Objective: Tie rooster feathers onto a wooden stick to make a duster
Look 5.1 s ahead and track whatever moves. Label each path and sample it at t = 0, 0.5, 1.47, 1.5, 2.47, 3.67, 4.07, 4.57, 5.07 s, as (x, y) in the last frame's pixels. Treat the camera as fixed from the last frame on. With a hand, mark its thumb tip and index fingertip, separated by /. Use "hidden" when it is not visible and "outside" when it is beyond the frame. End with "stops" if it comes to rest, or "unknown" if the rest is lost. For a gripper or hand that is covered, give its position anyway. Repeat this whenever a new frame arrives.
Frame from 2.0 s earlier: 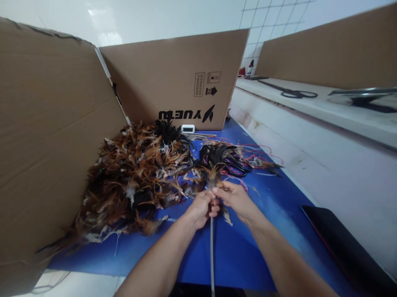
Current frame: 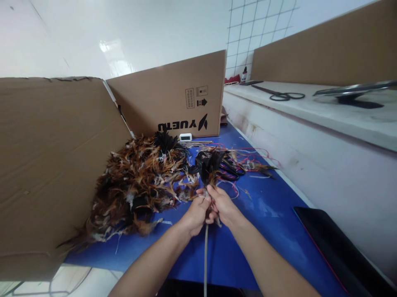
wooden stick with tied feathers: (208, 198) (207, 197) (201, 198) (201, 197) hidden (197, 197) (198, 197) (202, 201) (204, 202)
dark brown feather tuft: hidden hidden hidden hidden hidden (214, 175) (229, 178) (221, 187) (216, 189)
left hand: (215, 194)/(214, 204) (208, 192)/(214, 200) (207, 201)/(203, 205) (207, 201)/(204, 205) unknown

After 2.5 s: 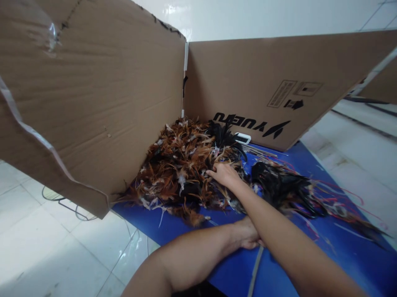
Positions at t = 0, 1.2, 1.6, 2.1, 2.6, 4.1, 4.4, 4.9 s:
wooden stick with tied feathers: hidden (270, 217) (273, 218) (279, 225) (286, 230) stops
dark brown feather tuft: hidden (340, 210) (363, 225) (337, 229) (315, 224) (302, 218) (302, 215) (301, 214)
right hand: (209, 171)/(213, 173) (321, 219)/(323, 215) (339, 224)/(343, 227) (316, 226)/(310, 233) (298, 223)/(305, 232) (288, 218)/(289, 228) (287, 218)/(293, 226) (283, 214)/(280, 230)

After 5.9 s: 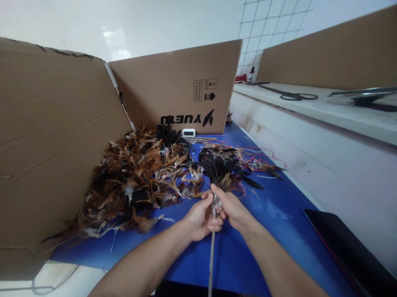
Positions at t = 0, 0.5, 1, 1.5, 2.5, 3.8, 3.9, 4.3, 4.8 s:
wooden stick with tied feathers: (216, 200) (217, 204) (218, 204) (212, 202) (211, 201) (208, 200) (210, 199) (213, 201) (212, 201)
reddish-brown feather tuft: hidden hidden hidden hidden (166, 173) (231, 181) (230, 182) (222, 185) (220, 187)
left hand: (214, 192)/(222, 209) (220, 198)/(220, 210) (220, 201)/(223, 210) (218, 198)/(216, 208) (218, 201)/(215, 207) (212, 192)/(214, 201) (214, 193)/(215, 202) (216, 195)/(223, 205) (215, 194)/(220, 206)
right hand: (211, 184)/(205, 198) (211, 187)/(202, 199) (212, 188)/(202, 198) (213, 189)/(212, 201) (171, 171)/(173, 173) (228, 187)/(232, 184) (227, 187)/(231, 184) (218, 189)/(222, 184) (215, 190)/(220, 185)

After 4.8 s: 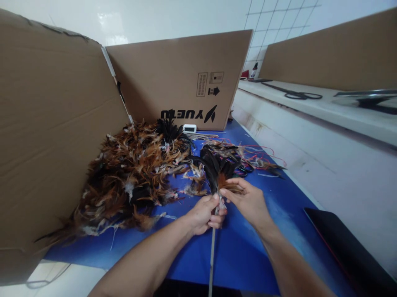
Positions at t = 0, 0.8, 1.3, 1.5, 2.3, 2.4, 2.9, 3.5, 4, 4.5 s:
wooden stick with tied feathers: (216, 200) (214, 197) (215, 200) (214, 200) (213, 200) (214, 201) (221, 209) (220, 206) (219, 206) (215, 207)
tan and white feather tuft: hidden hidden hidden hidden (193, 190) (193, 190) (188, 191) (185, 183) (192, 176) (202, 174)
left hand: (220, 193)/(225, 204) (220, 192)/(219, 202) (221, 196)/(220, 209) (221, 196)/(219, 209) (222, 196)/(218, 207) (224, 198)/(219, 207) (231, 209)/(227, 218) (230, 213)/(225, 216) (230, 209)/(225, 213) (226, 201)/(221, 209)
right hand: (221, 188)/(225, 183) (227, 184)/(229, 184) (216, 191)/(220, 204) (215, 191)/(220, 203) (215, 191)/(222, 202) (216, 191)/(224, 201) (190, 187)/(185, 190) (179, 180)/(179, 174) (194, 164)/(192, 167) (213, 178)/(217, 178)

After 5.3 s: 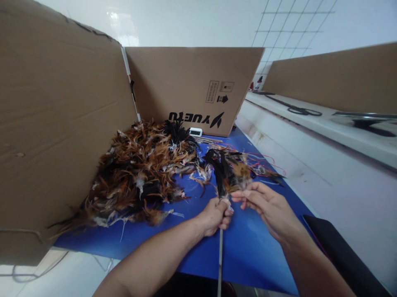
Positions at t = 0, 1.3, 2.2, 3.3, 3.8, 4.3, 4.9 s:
wooden stick with tied feathers: (223, 205) (223, 204) (224, 203) (227, 201) (230, 199) (238, 201) (232, 200)
tan and white feather tuft: (239, 177) (225, 185) (225, 183) (231, 181) hidden hidden hidden
left hand: (235, 199)/(230, 207) (235, 197)/(232, 208) (232, 195)/(231, 209) (237, 197)/(232, 208) (242, 198)/(237, 202) (239, 195)/(239, 202) (238, 200)/(236, 208)
right hand: (241, 191)/(243, 192) (225, 195)/(229, 201) (226, 195)/(229, 198) (216, 187)/(216, 196) (222, 184)/(215, 197) (235, 181)/(222, 192) (225, 185)/(215, 196)

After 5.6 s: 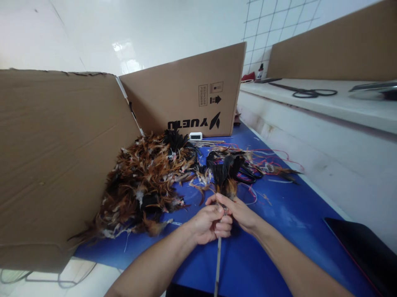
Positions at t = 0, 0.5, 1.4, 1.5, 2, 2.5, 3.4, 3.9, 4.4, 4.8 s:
wooden stick with tied feathers: (222, 208) (220, 208) (220, 209) (219, 209) (214, 209) stops
fluffy light brown feather tuft: hidden hidden hidden hidden hidden (162, 180) (185, 170) (222, 196) (214, 193) (229, 185)
left hand: (228, 210)/(229, 214) (225, 207)/(226, 214) (226, 208)/(224, 215) (225, 207)/(223, 214) (221, 202)/(219, 208) (225, 207)/(221, 212) (218, 198)/(217, 205) (217, 199)/(221, 207) (224, 205)/(224, 207) (222, 201)/(225, 209)
right hand: (216, 194)/(208, 203) (215, 195)/(207, 204) (213, 197)/(210, 207) (213, 197)/(212, 208) (224, 187)/(232, 178) (165, 178)/(163, 180) (191, 168)/(193, 171) (228, 192)/(231, 198) (214, 204)/(220, 203) (226, 191)/(232, 184)

